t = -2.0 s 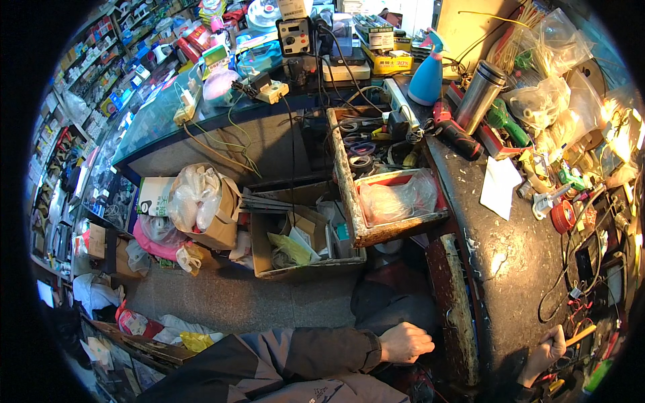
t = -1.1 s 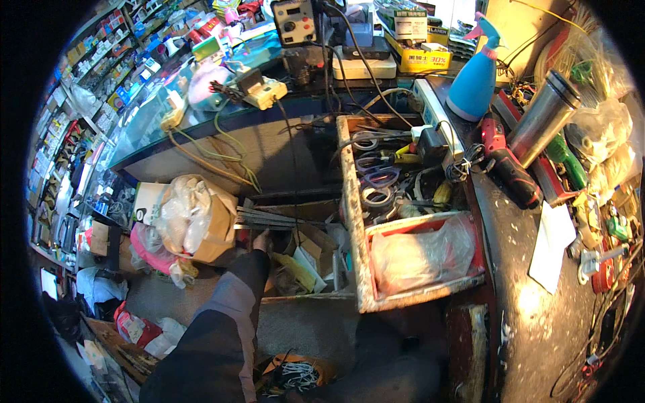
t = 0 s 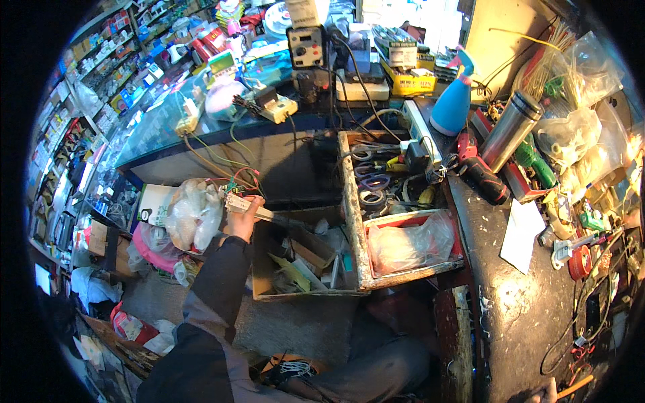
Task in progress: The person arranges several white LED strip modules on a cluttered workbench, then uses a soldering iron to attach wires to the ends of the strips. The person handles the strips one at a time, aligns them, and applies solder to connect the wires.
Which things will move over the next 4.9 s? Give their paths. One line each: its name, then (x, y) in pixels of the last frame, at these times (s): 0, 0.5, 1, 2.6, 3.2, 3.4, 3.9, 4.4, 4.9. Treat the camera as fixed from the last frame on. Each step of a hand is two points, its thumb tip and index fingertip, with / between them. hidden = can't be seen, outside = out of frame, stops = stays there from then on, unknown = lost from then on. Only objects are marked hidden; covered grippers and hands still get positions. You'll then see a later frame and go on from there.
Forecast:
bundle of white LED strips: (270, 216) (121, 230) (340, 206) (498, 287) stops
left hand: (256, 200)/(257, 200) (115, 190)/(123, 183) (68, 155)/(78, 128) (422, 376)/(405, 379) (424, 381)/(410, 382) (426, 381)/(412, 382) (471, 348)/(471, 345) (483, 306)/(489, 298) (511, 293)/(521, 282)
right hand: (548, 380)/(545, 384) (541, 380)/(537, 385) (543, 393)/(541, 394) outside outside outside outside outside outside

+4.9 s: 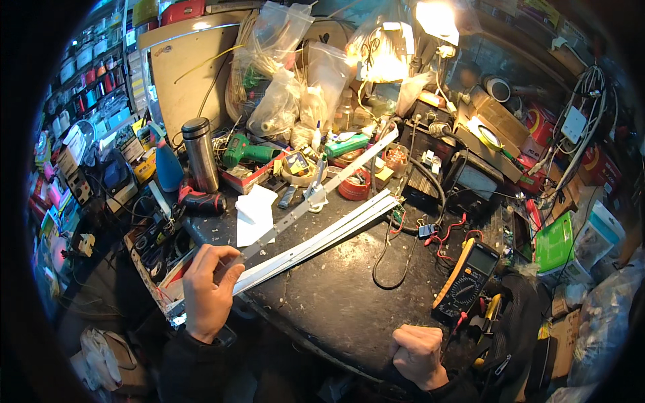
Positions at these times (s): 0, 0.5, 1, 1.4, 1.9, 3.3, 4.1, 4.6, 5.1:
white LED strip: (294, 215) (338, 311) (322, 318) (326, 311) (321, 318) (323, 318) (330, 319) (326, 320) (304, 317)
left hand: (241, 270)/(235, 257) (266, 331)/(268, 316) (274, 334)/(276, 319) (191, 321)/(193, 309) (175, 322)/(173, 315) (182, 330)/(179, 320) (177, 328)/(176, 319) (192, 332)/(187, 315) (179, 324)/(175, 307)
right hand: (398, 344)/(402, 349) (396, 343)/(399, 348) (386, 330)/(387, 286) (370, 311)/(363, 291) (364, 319)/(352, 304) (370, 328)/(354, 321) (368, 331)/(351, 323) (377, 333)/(358, 323) (391, 310)/(387, 309)

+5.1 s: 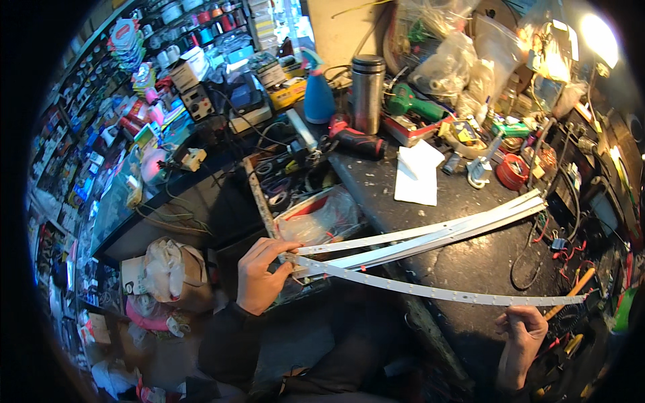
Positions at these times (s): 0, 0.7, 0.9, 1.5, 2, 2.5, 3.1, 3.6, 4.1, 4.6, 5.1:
white LED strip: (443, 294) (441, 292) (441, 291) (425, 296) (442, 286) (451, 327) (490, 302) (463, 315) (465, 312) (469, 310) (470, 310)
white LED strip: hidden hidden hidden hidden hidden hidden hidden hidden (433, 225) (435, 198) (450, 210)
left hand: (291, 263)/(297, 245) (280, 252)/(283, 242) (287, 250)/(287, 244) (264, 251)/(269, 244) (283, 234)/(283, 223) (284, 349)/(295, 333) (387, 345)/(395, 334) (299, 259)/(299, 248) (307, 254)/(304, 242) (297, 227)/(290, 226) (320, 253)/(321, 249)
right hand: (511, 312)/(509, 310) (522, 305)/(525, 292) (518, 305)/(520, 294) (523, 309)/(525, 298) (525, 307)/(528, 296) (512, 315)/(511, 307) (506, 306)/(505, 298) (497, 314)/(496, 304) (486, 315)/(489, 304) stops

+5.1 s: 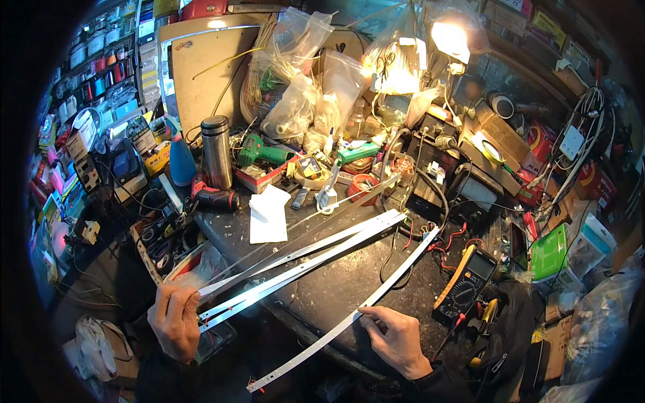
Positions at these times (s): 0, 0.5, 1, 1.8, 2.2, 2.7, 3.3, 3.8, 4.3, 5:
white LED strip: (292, 242) (295, 256) (291, 251) (308, 207) (365, 324) (345, 329) (338, 330) (339, 330) (357, 318) (358, 315)
left hand: (197, 301)/(194, 297) (224, 308)/(221, 294) (209, 299)/(208, 297) (206, 311)/(200, 300) (256, 374)/(255, 359) (249, 377)/(244, 350) (247, 374)/(236, 344) (248, 375)/(237, 345) (235, 374)/(229, 363) (228, 370)/(225, 362)
right hand: (367, 321)/(363, 310) (364, 322)/(363, 310) (364, 322)/(361, 312) (369, 319)/(365, 308) (397, 306)/(389, 281) (404, 296)/(400, 284) (406, 292)/(403, 282) (406, 292)/(405, 282) (389, 304)/(385, 290) (383, 306)/(378, 292)

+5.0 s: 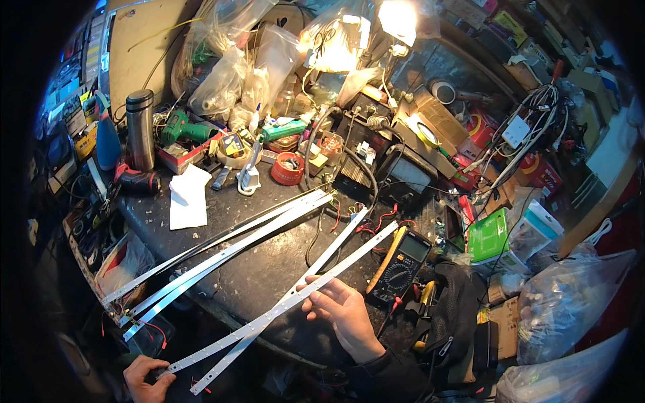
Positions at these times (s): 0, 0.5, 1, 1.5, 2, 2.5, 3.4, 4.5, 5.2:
white LED strip: hidden hidden (205, 246) (205, 246) (216, 244) (236, 290) (265, 299) (279, 312) (270, 324)
left hand: (170, 373)/(165, 364) (184, 380)/(181, 370) (226, 390)/(217, 369) (134, 295)/(123, 273) (149, 292)/(152, 294) (186, 355)/(182, 335) (209, 391)/(202, 371) (168, 384)/(165, 372) (168, 391)/(160, 370)
right hand: (313, 293)/(306, 278) (318, 287)/(322, 265) (321, 295)/(312, 282) (321, 298)/(311, 289) (320, 299)/(310, 291) (313, 298)/(306, 288) (303, 312)/(287, 283) (315, 290)/(300, 279) (335, 275)/(328, 264)

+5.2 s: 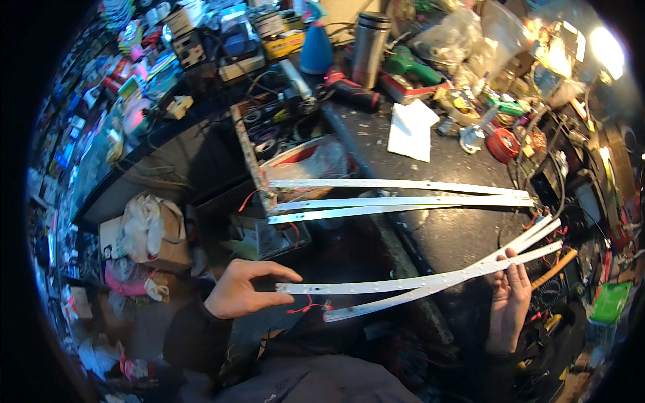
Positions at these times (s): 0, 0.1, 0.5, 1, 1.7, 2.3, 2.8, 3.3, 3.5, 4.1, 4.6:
white LED strip: (431, 280) (433, 280) (436, 280) (435, 281) (400, 136) (402, 149) stops
white LED strip: (411, 185) (411, 185) (411, 185) (411, 185) (411, 185) (411, 185) (424, 172) (439, 248) (432, 259) (433, 262) (431, 286)
left hand: (291, 301)/(298, 278) (293, 303)/(299, 280) (296, 306)/(300, 282) (298, 307)/(304, 283) (214, 121)/(217, 130) (305, 150)/(307, 142) (327, 183)/(336, 167) (313, 274)/(324, 257) (313, 289)/(321, 274) (315, 298)/(324, 283) (311, 314)/(332, 279)
right hand: (514, 263)/(509, 250) (515, 262)/(509, 249) (515, 262)/(510, 249) (514, 262)/(510, 249) (502, 268)/(497, 251) (494, 272)/(487, 258) (489, 274)/(481, 260) (496, 269)/(481, 251) (491, 268)/(479, 255) (487, 268)/(477, 255) (503, 263)/(496, 263)

